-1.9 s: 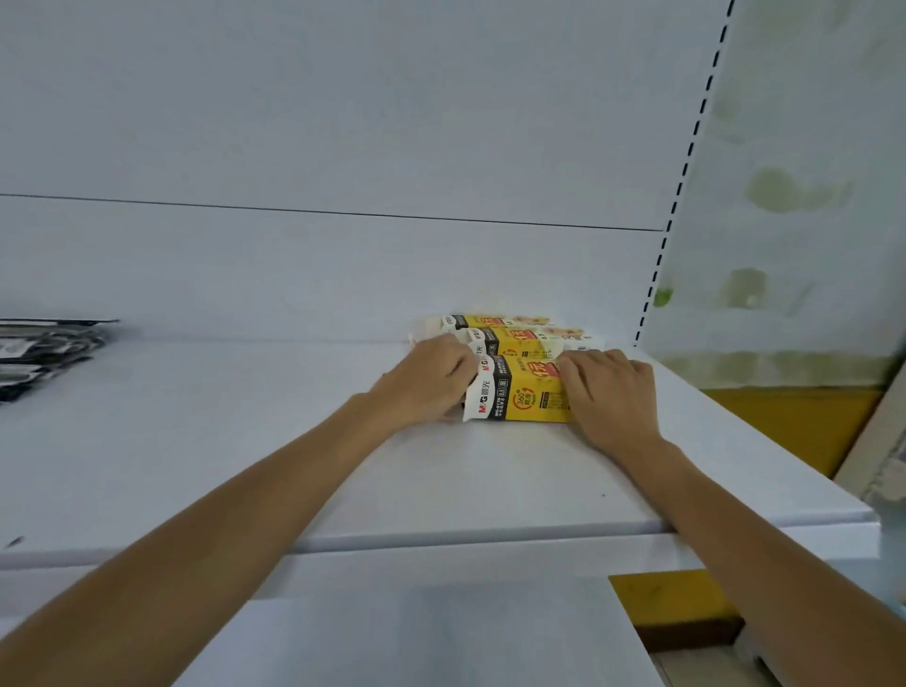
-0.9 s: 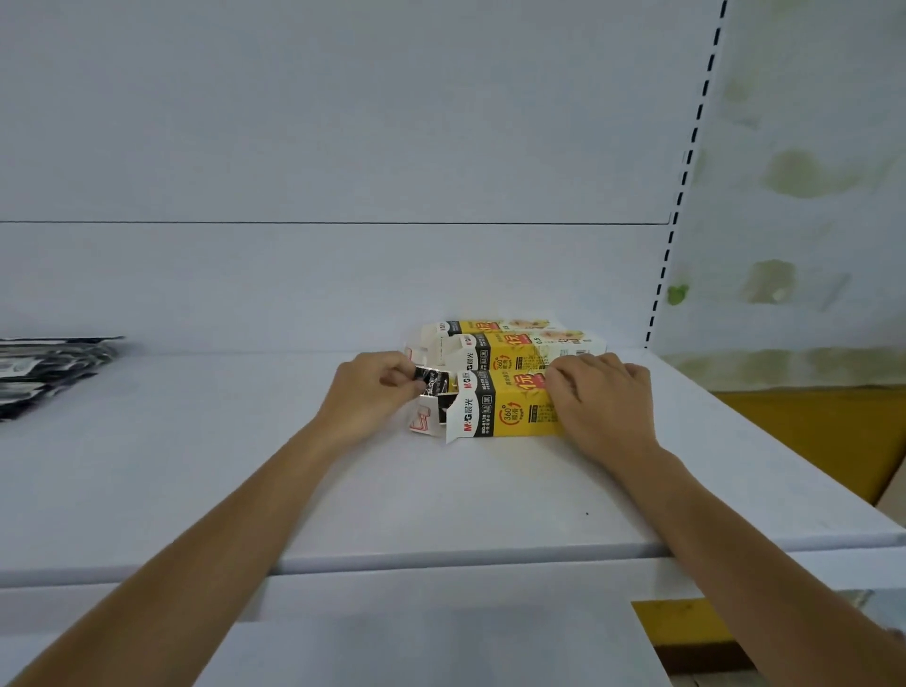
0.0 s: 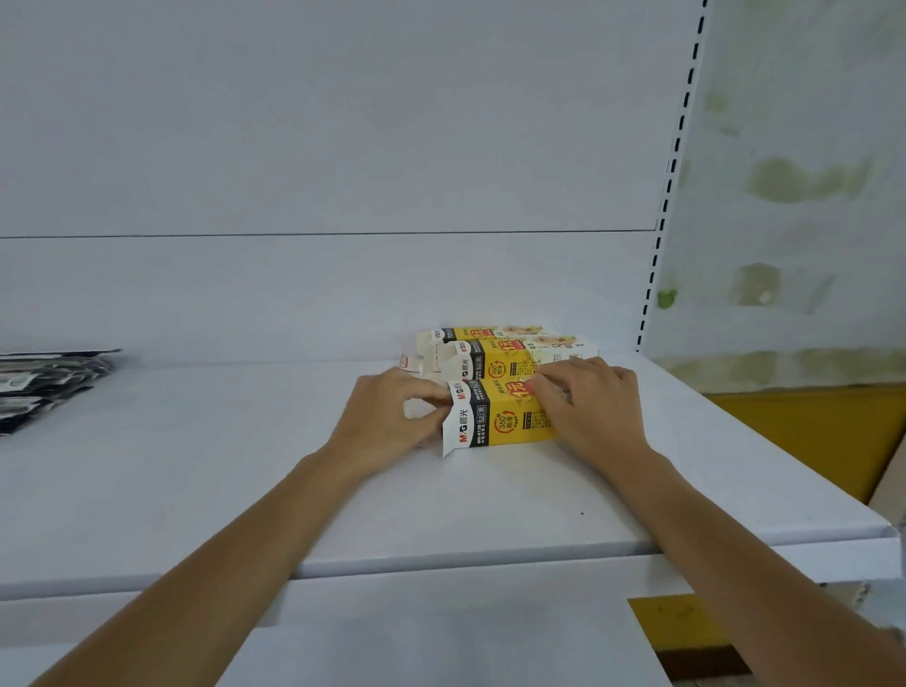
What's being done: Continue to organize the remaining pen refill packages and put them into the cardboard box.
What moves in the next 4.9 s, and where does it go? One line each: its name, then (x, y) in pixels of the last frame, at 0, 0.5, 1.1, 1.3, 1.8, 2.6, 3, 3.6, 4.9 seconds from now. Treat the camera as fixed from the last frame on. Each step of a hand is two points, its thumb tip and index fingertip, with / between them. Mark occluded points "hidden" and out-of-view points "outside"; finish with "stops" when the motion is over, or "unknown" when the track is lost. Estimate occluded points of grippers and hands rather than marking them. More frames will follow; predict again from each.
left hand: (453, 402)/(470, 393) (415, 400)/(441, 401) outside outside outside outside outside outside outside
right hand: (533, 373)/(531, 386) (549, 369)/(541, 369) outside outside outside outside outside outside outside

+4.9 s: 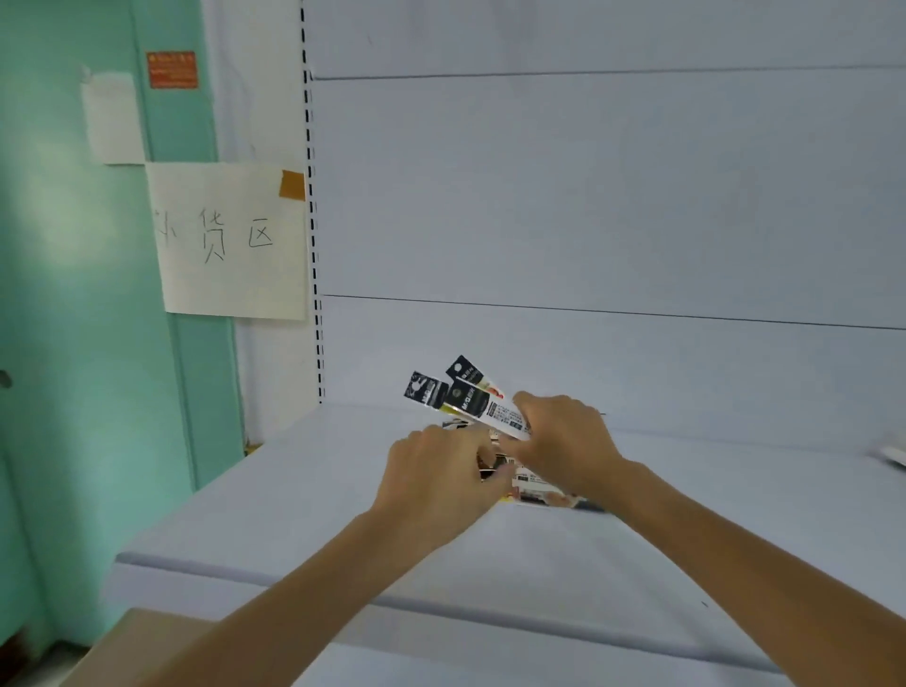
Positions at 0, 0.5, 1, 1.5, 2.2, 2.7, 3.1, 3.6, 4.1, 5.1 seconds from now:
bunch of pen refill packages: (484, 407) (482, 462) (468, 479) (571, 460) outside outside outside outside outside outside
left hand: (514, 454)/(493, 446) (439, 470)/(433, 454) (491, 484)/(463, 475) (612, 474)/(574, 459) outside outside outside outside outside outside
right hand: (493, 426)/(519, 424) (504, 427)/(508, 420) (471, 513)/(495, 469) (744, 455)/(735, 409) outside outside outside outside outside outside

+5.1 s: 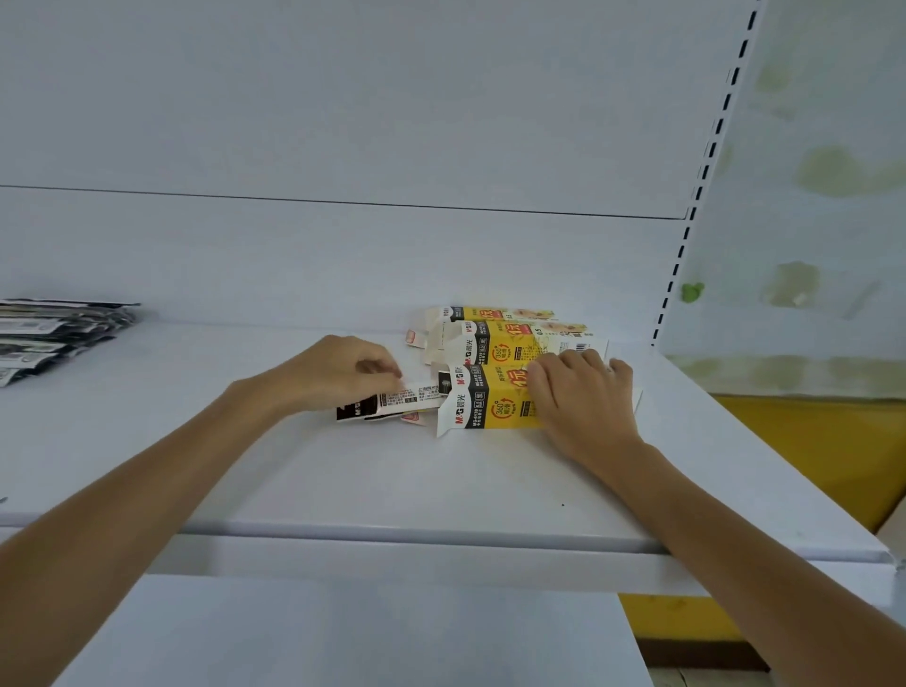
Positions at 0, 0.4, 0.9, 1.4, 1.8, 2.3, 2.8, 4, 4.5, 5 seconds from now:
yellow and white cardboard refill box: (524, 397) (525, 396) (524, 399) (529, 381) (542, 368) stops
bunch of pen refill packages: (408, 401) (424, 394) (441, 393) hidden hidden hidden hidden hidden hidden hidden
left hand: (407, 388)/(405, 385) (425, 382)/(417, 394) (439, 396)/(443, 403) (401, 379)/(401, 372) outside outside outside outside outside outside
right hand: (548, 367)/(544, 376) (544, 367)/(547, 383) (542, 370)/(547, 389) (550, 362)/(552, 362) (178, 392)/(175, 346) outside outside outside outside outside

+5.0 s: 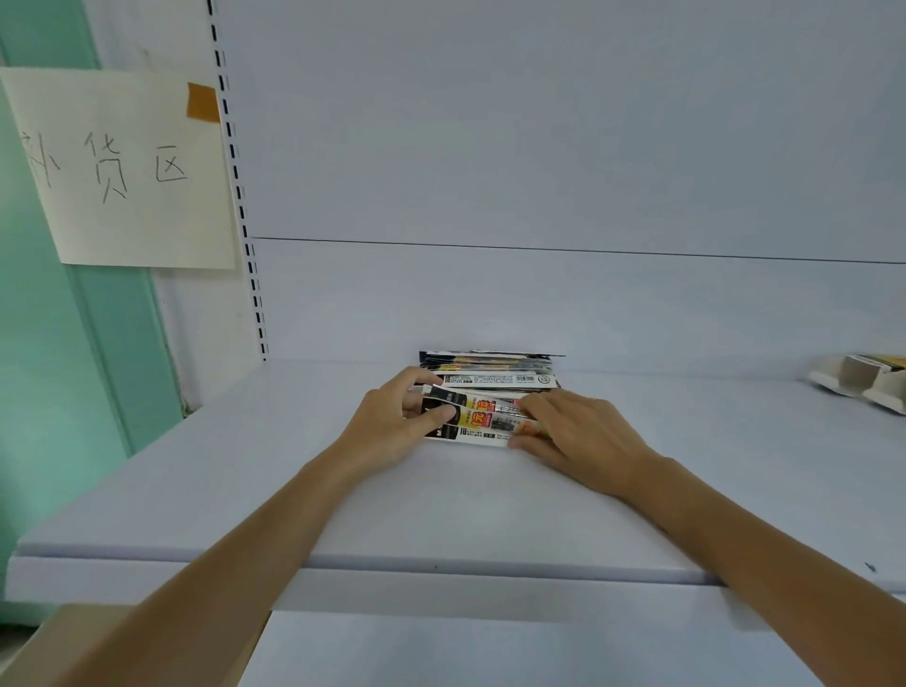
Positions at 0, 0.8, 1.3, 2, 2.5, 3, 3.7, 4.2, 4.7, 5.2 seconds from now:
yellow and white cardboard refill box: (893, 392) (893, 392) (893, 392) (893, 392) (893, 392) outside outside outside outside outside
bunch of pen refill packages: (488, 415) (521, 423) (674, 407) outside outside outside outside outside outside outside
left hand: (454, 406)/(447, 382) (518, 426)/(524, 396) (713, 423)/(679, 397) outside outside outside outside outside outside outside
right hand: (507, 424)/(530, 422) (566, 449)/(583, 427) (837, 387)/(846, 368) outside outside outside outside outside outside outside

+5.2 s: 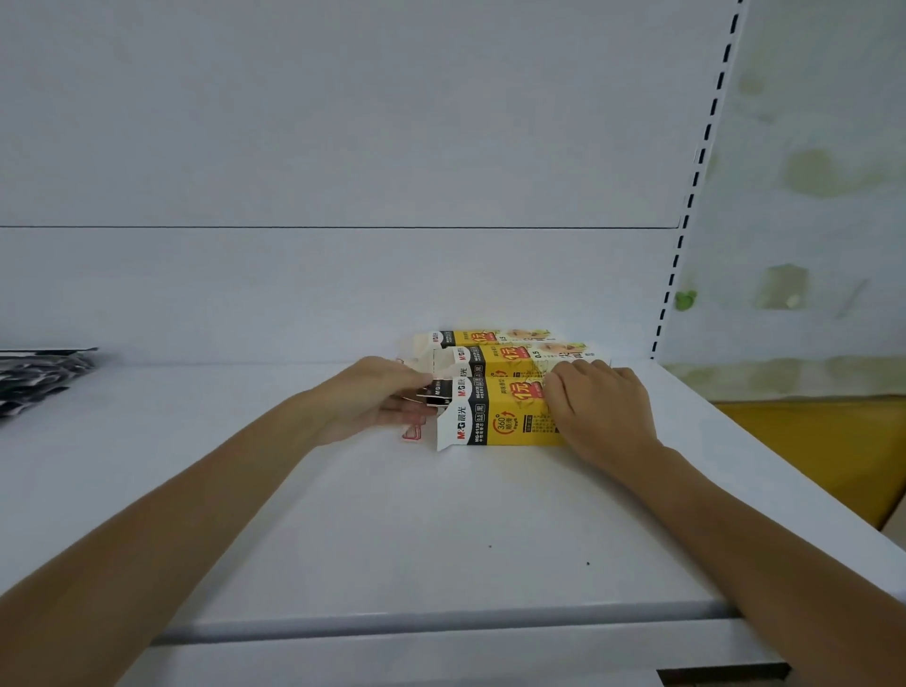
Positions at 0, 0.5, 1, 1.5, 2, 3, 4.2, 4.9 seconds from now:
yellow and white cardboard refill box: (520, 411) (519, 411) (519, 411) (520, 407) (542, 403) stops
left hand: (434, 383)/(444, 389) (448, 401)/(457, 390) (423, 408)/(460, 395) (461, 429)/(470, 421) outside outside outside outside
right hand: (566, 379)/(571, 404) (566, 382)/(571, 403) (562, 381)/(574, 407) (556, 379)/(568, 402) (223, 357)/(202, 291) outside outside outside

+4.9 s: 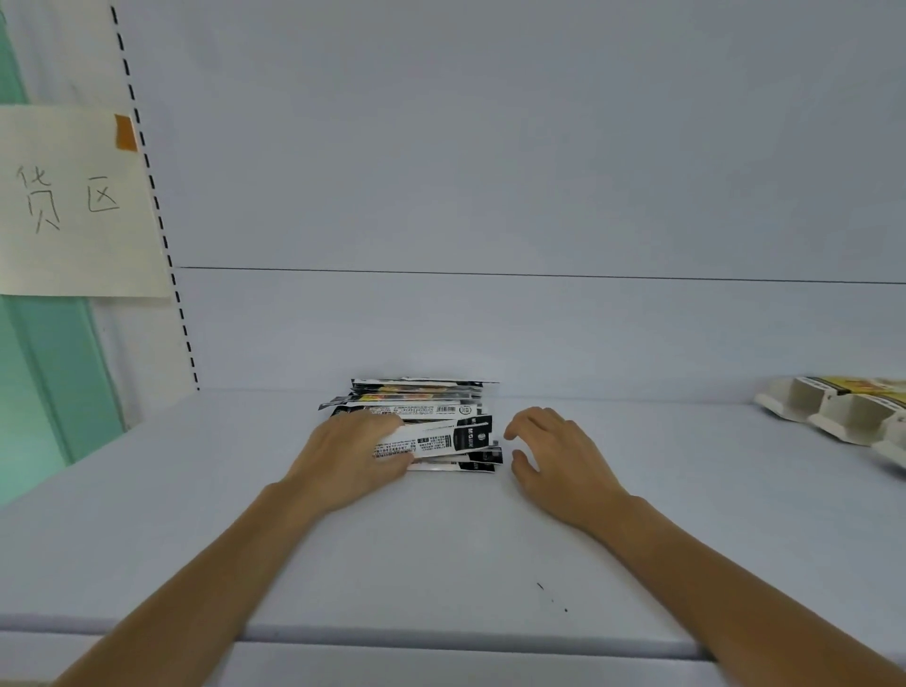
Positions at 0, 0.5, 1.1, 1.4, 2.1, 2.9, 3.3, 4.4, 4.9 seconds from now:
bunch of pen refill packages: (418, 439) (443, 371) (477, 401) (472, 448) (447, 438) (614, 451) (889, 486) (877, 463) (885, 461)
left hand: (416, 449)/(393, 440) (439, 385)/(438, 402) (466, 384)/(426, 368) (434, 427)/(431, 411) (456, 447)/(438, 437) (647, 436)/(617, 457) outside (901, 451)/(895, 459) outside
right hand: (519, 447)/(506, 433) (461, 385)/(460, 393) (445, 371)/(467, 380) (418, 434)/(442, 437) (494, 390)/(482, 399) (807, 427)/(798, 403) outside outside outside

